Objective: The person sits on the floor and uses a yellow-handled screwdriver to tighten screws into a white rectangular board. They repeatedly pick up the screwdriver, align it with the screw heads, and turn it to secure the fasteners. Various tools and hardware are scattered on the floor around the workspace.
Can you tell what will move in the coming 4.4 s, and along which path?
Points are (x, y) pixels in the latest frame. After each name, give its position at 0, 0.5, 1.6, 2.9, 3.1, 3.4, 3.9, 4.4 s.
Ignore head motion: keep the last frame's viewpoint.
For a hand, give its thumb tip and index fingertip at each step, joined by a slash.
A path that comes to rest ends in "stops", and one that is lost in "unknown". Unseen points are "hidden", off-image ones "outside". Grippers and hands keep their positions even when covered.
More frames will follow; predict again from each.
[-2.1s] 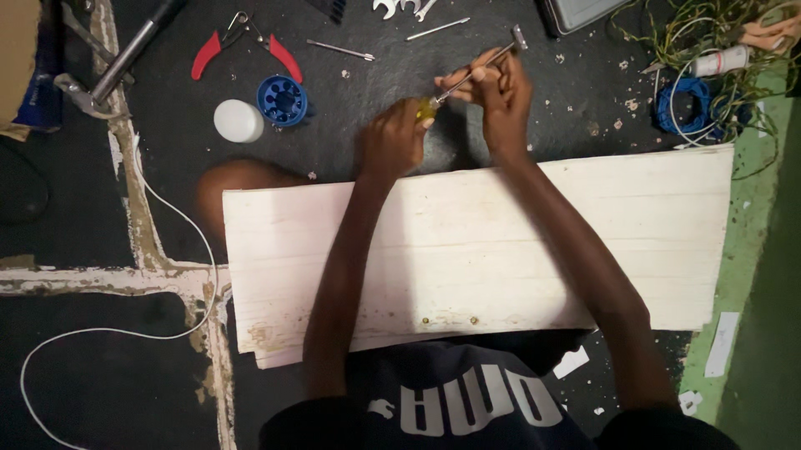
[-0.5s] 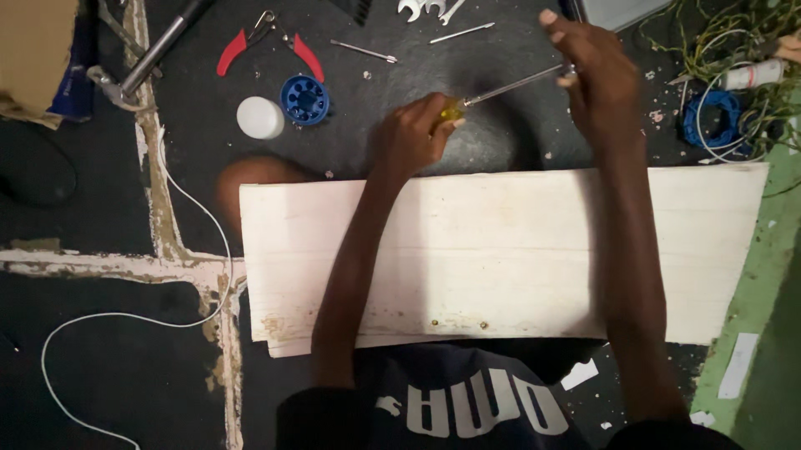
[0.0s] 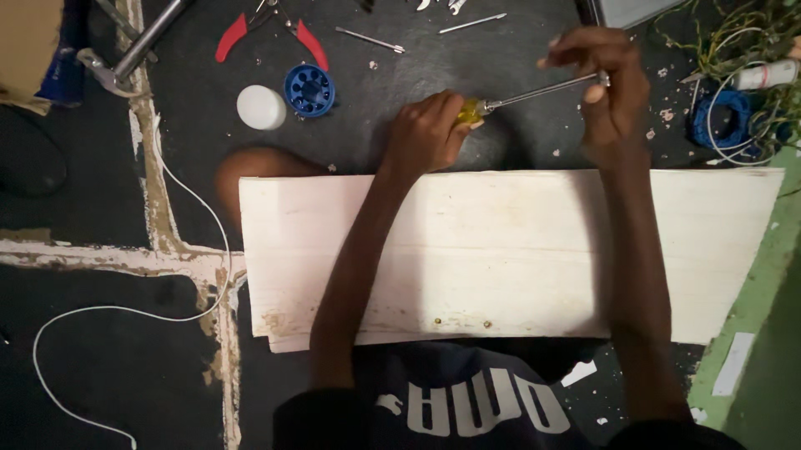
yellow-handled screwdriver: (488, 106) (491, 100) (473, 107) (471, 97) (472, 94) (472, 99) (475, 90) (473, 71)
left hand: (467, 124)/(458, 111) (464, 112)/(456, 97) (453, 118)/(448, 113) (449, 112)/(441, 104) (452, 113)/(443, 102) (456, 116)/(447, 102) (470, 111)/(455, 100) (469, 95)/(474, 96)
right hand: (601, 92)/(585, 66) (615, 56)/(587, 76) (568, 50)/(557, 70) (564, 40)/(551, 61) (559, 40)/(549, 60) (550, 47)/(540, 67) (592, 26)/(514, 40) (468, 92)/(465, 88)

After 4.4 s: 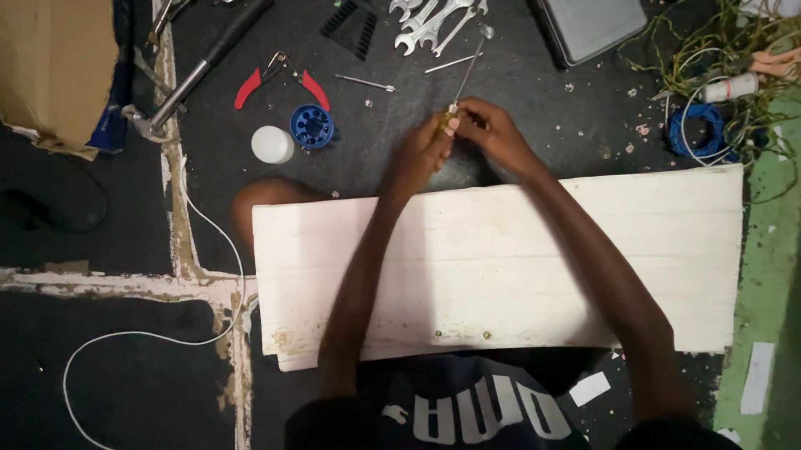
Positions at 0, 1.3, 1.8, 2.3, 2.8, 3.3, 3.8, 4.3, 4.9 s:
yellow-handled screwdriver: (454, 106) (466, 114) (464, 118) (461, 118) (463, 124) (460, 114) (469, 126) (465, 137) (464, 143)
left hand: (452, 127)/(458, 127) (458, 138)/(449, 133) (454, 140)/(459, 142) (455, 143)/(458, 144) (458, 141)/(462, 142) (454, 138)/(450, 132) (461, 145)/(447, 139) (459, 147)/(446, 132) (462, 159)/(449, 135)
right hand: (451, 124)/(449, 121) (463, 118)/(460, 116) (467, 111)/(460, 99) (467, 114)/(462, 81) (468, 122)/(471, 91) (462, 123)/(463, 109) (458, 137)/(465, 132) (455, 145)/(458, 134) (450, 149)/(452, 141)

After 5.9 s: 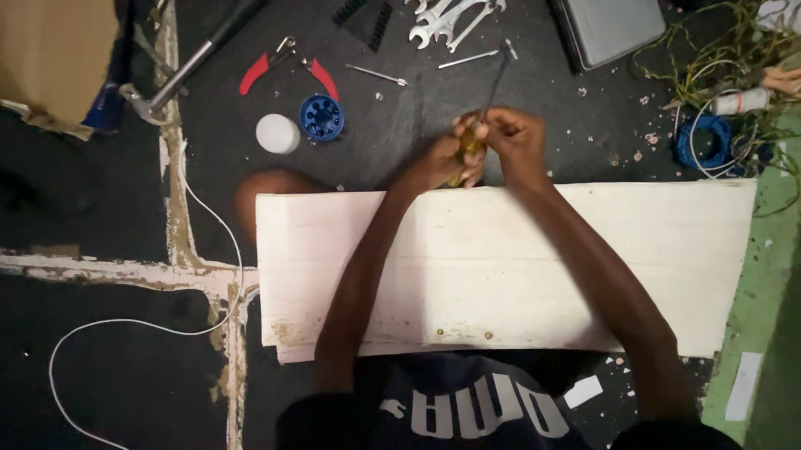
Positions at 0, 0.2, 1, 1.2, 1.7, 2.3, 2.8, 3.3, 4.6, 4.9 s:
yellow-handled screwdriver: (481, 122) (435, 103) (480, 80) (469, 95) (510, 41) (490, 62) (491, 59) (504, 45) (472, 55) (491, 55)
thin metal screwdriver bit: (468, 59) (468, 59) (468, 59) (468, 59) (477, 115) (473, 123) (463, 107) (463, 118) stops
large open-ended wrench: (446, 19) (446, 19) (446, 19) (446, 19) (446, 19) (446, 19) (446, 19) (446, 19) (425, 64) (431, 70)
left hand: (481, 152)/(473, 154) (442, 104)/(456, 114) (464, 114)/(457, 122) (465, 116)/(456, 125) (468, 139)/(457, 118) (453, 125)/(453, 119) (449, 123)/(444, 118) (435, 75)/(433, 62) (394, 84)/(380, 70) (406, 85)/(393, 72)
right hand: (480, 125)/(471, 123) (474, 112)/(463, 106) (484, 126)/(495, 124) (485, 128)/(495, 129) (513, 94)/(524, 93) (503, 104)/(515, 97) (504, 99)/(516, 94) (510, 90)/(521, 89) (491, 83)/(497, 85) (509, 99)/(519, 93)

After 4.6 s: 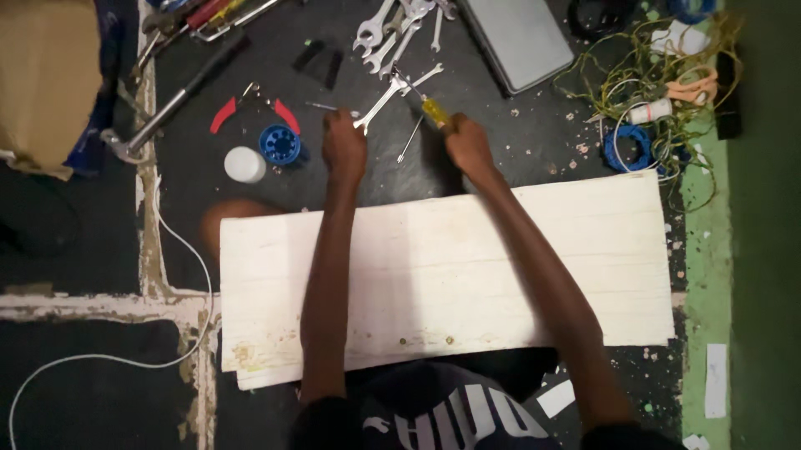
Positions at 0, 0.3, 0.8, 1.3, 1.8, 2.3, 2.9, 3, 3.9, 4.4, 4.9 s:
yellow-handled screwdriver: (425, 101) (440, 99) (440, 114) (442, 118) (438, 119) (431, 114) (435, 96) (432, 107) (428, 107) (421, 126) (427, 110)
right hand: (445, 122)/(451, 124) (460, 132)/(468, 127) (459, 141)/(470, 139) (461, 145)/(470, 139) (454, 144)/(466, 141) (445, 142)/(460, 141) (450, 133)/(461, 125) (447, 136)/(459, 130) (448, 133)/(457, 127) (437, 142)/(454, 139) (443, 133)/(460, 131)

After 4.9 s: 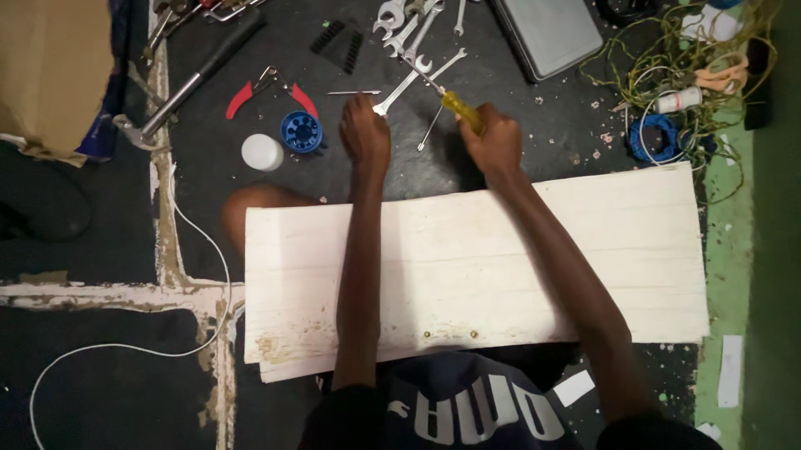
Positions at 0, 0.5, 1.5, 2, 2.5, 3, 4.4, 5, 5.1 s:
yellow-handled screwdriver: (444, 94) (447, 94) (481, 68) (506, 68) (493, 55) (448, 92) stops
large open-ended wrench: (402, 86) (390, 99) (375, 115) (366, 116) stops
small open-ended wrench: (447, 66) (447, 66) (447, 66) (447, 66) (418, 83) (408, 81) (412, 75) stops
left hand: (381, 114)/(370, 99) (357, 115)/(353, 102) (365, 130)/(364, 130) (374, 99)/(370, 95) (403, 98)/(395, 86) (391, 96)/(391, 92) (400, 92)/(395, 88) stops
right hand: (461, 117)/(478, 117) (462, 117)/(478, 116) (492, 92)/(489, 109) (519, 86)/(503, 107) (497, 93)/(479, 107) (466, 118)/(476, 118) (461, 123)/(473, 127) stops

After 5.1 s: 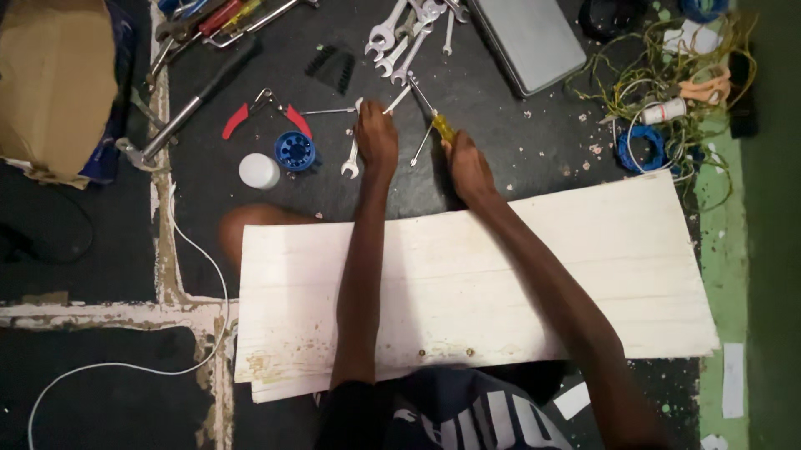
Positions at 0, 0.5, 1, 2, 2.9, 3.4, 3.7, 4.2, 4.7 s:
yellow-handled screwdriver: (436, 115) (439, 117) (437, 117) (454, 96) (450, 104) (446, 98) (449, 92) (467, 92) (478, 88)
small open-ended wrench: (397, 100) (400, 101) (397, 103) (400, 96) (398, 97) (399, 98) (394, 98) (368, 121) (345, 143)
left hand: (388, 115)/(381, 111) (388, 118)/(380, 114) (387, 116)/(379, 113) (388, 113)/(380, 108) (387, 113)/(379, 108) (391, 114)/(380, 110) (387, 121)/(374, 103) (354, 126)/(349, 127) (403, 88)/(404, 71)
right hand: (446, 145)/(458, 147) (446, 145)/(459, 145) (445, 146)/(459, 147) (455, 141)/(468, 128) (445, 135)/(464, 129) (447, 125)/(463, 131) (449, 125)/(464, 125) (466, 119)/(475, 131) (471, 112)/(468, 132)

